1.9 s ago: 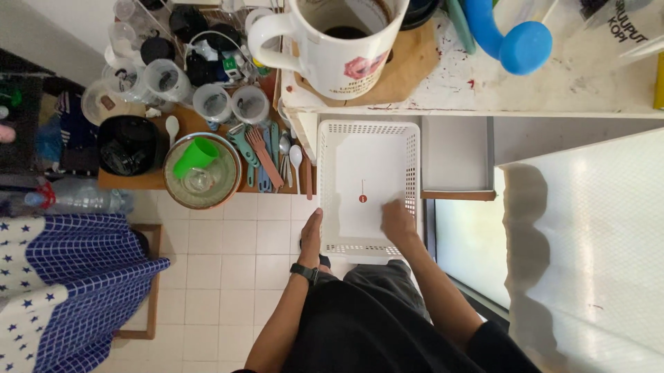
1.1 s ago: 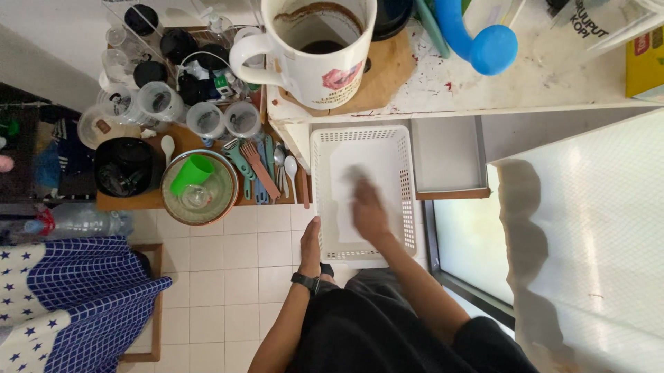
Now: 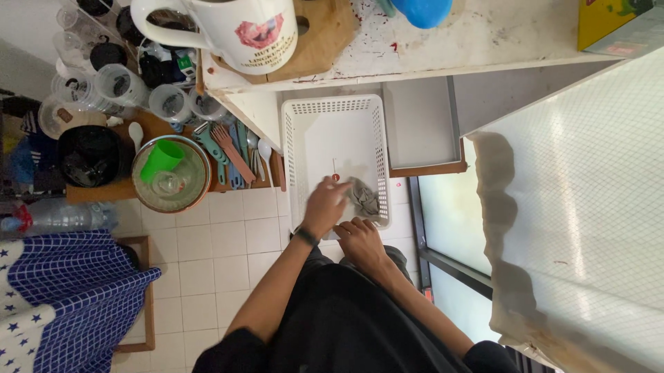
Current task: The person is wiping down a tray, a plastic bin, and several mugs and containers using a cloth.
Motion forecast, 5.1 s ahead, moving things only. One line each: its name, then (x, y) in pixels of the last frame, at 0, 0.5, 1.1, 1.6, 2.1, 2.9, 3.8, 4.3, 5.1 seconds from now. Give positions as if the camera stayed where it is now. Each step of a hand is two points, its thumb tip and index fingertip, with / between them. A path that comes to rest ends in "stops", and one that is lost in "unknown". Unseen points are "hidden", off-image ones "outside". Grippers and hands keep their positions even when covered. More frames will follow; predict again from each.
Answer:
white perforated plastic basket: (335, 164) (339, 163) (341, 175) (339, 166) (339, 146) (332, 124) (336, 132) (331, 136) (331, 129)
small grey cloth: (363, 197) (346, 210) (281, 174) (279, 186) (296, 210) (310, 197) (309, 192) (360, 191) (348, 171)
left hand: (349, 200)/(354, 186) (338, 206)/(336, 205) (284, 175)/(281, 166) (281, 194)/(286, 187) (296, 215)/(297, 204) (308, 198)/(309, 192) (289, 183)/(285, 187) (295, 177)/(290, 166) (298, 174)/(294, 164)
right hand: (342, 240)/(336, 230) (347, 239)/(342, 228) (350, 251)/(334, 244) (345, 239)/(331, 234) (348, 215)/(332, 208) (335, 181)/(332, 168) (311, 191)/(315, 190) (360, 185)/(363, 181) (353, 178)/(343, 171)

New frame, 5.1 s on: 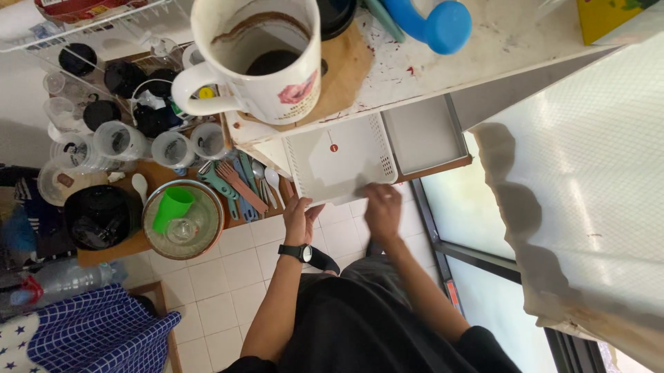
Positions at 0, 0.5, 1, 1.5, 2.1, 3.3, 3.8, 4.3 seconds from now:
white perforated plastic basket: (338, 151) (339, 148) (318, 166) stops
small grey cloth: (364, 191) (382, 184) (360, 237) (300, 257) (226, 253) hidden hidden (235, 230)
white mug with script lettering: (250, 141) (250, 141) (250, 141) (250, 141) (250, 141) (251, 143) (240, 143) (228, 176)
left hand: (311, 199)/(305, 190) (308, 189)/(307, 187) (322, 237)/(317, 226) (286, 257)/(291, 261) (206, 250)/(216, 257) (257, 157)/(263, 159) (247, 157)/(256, 156) (216, 185)/(216, 179)
right hand: (371, 197)/(360, 192) (396, 186)/(392, 177) (373, 232)/(364, 230) (313, 254)/(304, 242) (233, 248)/(234, 247) (256, 164)/(264, 156) (247, 165)/(251, 165) (235, 195)/(234, 200)

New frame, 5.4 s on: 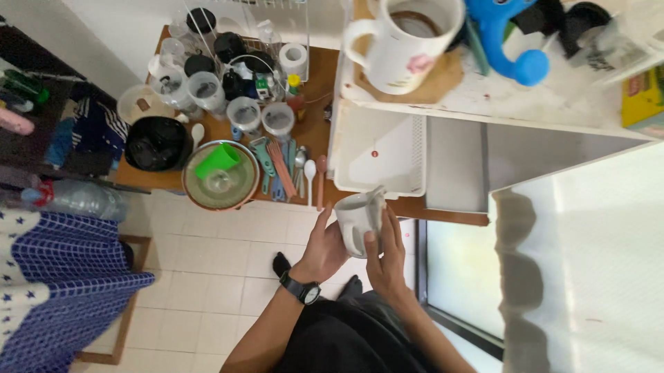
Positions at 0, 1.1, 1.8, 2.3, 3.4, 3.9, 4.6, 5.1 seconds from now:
small grey cloth: (377, 207) (347, 238) (330, 232) (344, 228) (330, 222) (334, 223) (319, 232) (343, 198)
white mug with script lettering: (356, 223) (340, 251) (325, 239) (339, 255) (324, 217) (329, 216) (338, 219) (337, 234)
left hand: (333, 201)/(367, 207) (342, 222)/(356, 234) (335, 219)/(348, 230) (336, 230)/(346, 228) (312, 219)/(328, 220) (324, 214)/(343, 218) (322, 219)/(341, 217) (333, 221)/(345, 223)
right hand: (370, 233)/(381, 206) (345, 264)/(343, 264) (325, 253)/(323, 245) (356, 221)/(348, 213) (331, 243)/(326, 215) (323, 245)/(318, 220) (324, 249)/(319, 226) (360, 215)/(351, 205)

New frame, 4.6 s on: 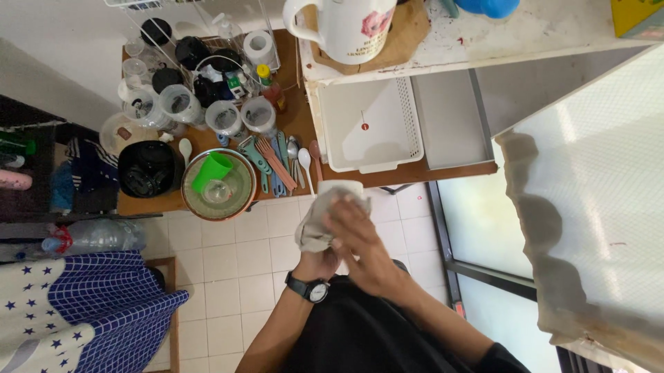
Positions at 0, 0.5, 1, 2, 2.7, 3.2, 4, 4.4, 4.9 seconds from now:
small grey cloth: (322, 223) (339, 182) (366, 219) (324, 213) (369, 221) (352, 178) (355, 189) (357, 194) (375, 191)
white mug with script lettering: (340, 202) (343, 218) (340, 214) (333, 200) (318, 201) (326, 214) (336, 221) (332, 215) (333, 214)
left hand: (324, 207)/(343, 199) (336, 206)/(349, 204) (352, 225)/(327, 179) (320, 190)/(352, 194) (290, 181)/(320, 178) (320, 214)/(314, 186) (338, 218)/(332, 196) (323, 206)/(323, 192) (331, 230)/(315, 203)
right hand: (331, 238)/(320, 217) (360, 195)/(349, 187) (373, 199)/(357, 198) (334, 230)/(326, 205) (386, 222)/(380, 221) (349, 191)/(340, 178) (359, 177)/(361, 204) (372, 191)/(366, 179) (387, 172)/(381, 187)

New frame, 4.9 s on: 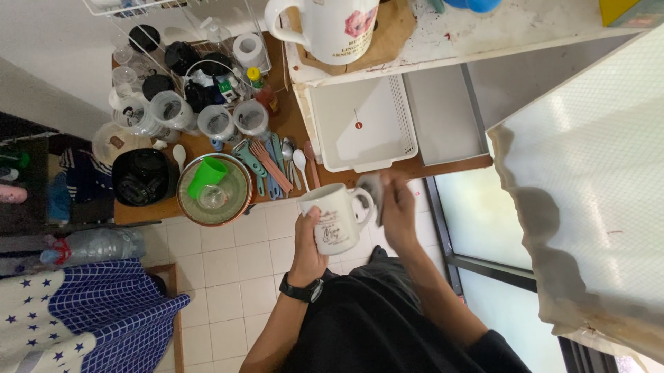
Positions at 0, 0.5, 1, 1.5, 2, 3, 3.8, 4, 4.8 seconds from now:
small grey cloth: (371, 194) (358, 221) (361, 226) (358, 213) (352, 206) (362, 208) (362, 227) (359, 220) (357, 222)
white mug with script lettering: (331, 219) (317, 212) (331, 216) (346, 244) (330, 222) (335, 228) (343, 220) (342, 225) (342, 227)
left hand: (330, 235)/(312, 208) (303, 216)/(299, 198) (317, 203)/(337, 198) (333, 222)/(362, 224) (304, 210)/(338, 204) (317, 204)/(347, 213) (321, 199)/(338, 200) (316, 203)/(335, 206) (312, 204)/(338, 207)
right hand: (383, 175)/(377, 189) (371, 211)/(364, 220) (355, 232)/(355, 218) (371, 218)/(355, 210) (363, 230)/(352, 205) (361, 222)/(354, 217) (323, 256)/(342, 239) (336, 257)/(352, 255) (337, 258)/(354, 254)

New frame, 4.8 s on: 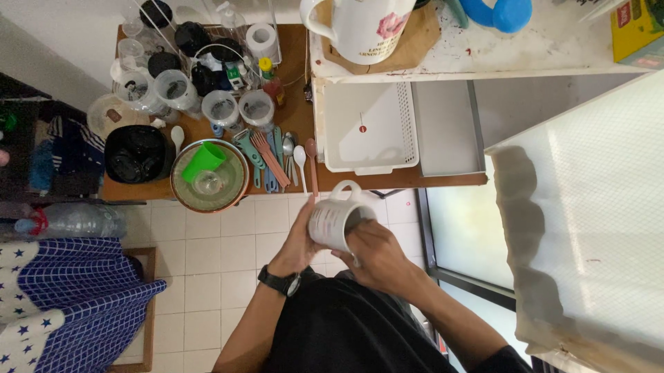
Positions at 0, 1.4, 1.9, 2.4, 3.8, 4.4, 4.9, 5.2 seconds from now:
small grey cloth: (356, 219) (391, 184) (392, 188) (365, 197) (238, 178) (233, 173) stops
white mug with script lettering: (339, 223) (363, 218) (354, 211) (333, 219) (188, 226) (199, 219) (289, 221) (367, 196)
left hand: (312, 196)/(337, 203) (342, 202)/(370, 203) (360, 212)/(340, 195) (347, 220)/(322, 207) (175, 225)/(183, 224) (194, 217)/(190, 212) (280, 211)/(286, 197) (333, 179)/(339, 188)
right hand: (333, 252)/(350, 250) (408, 201)/(391, 212) (381, 205)/(384, 202) (358, 228)/(345, 206) (243, 167)/(246, 166) (244, 175)/(256, 167) (302, 222)/(299, 207) (386, 206)/(388, 197)

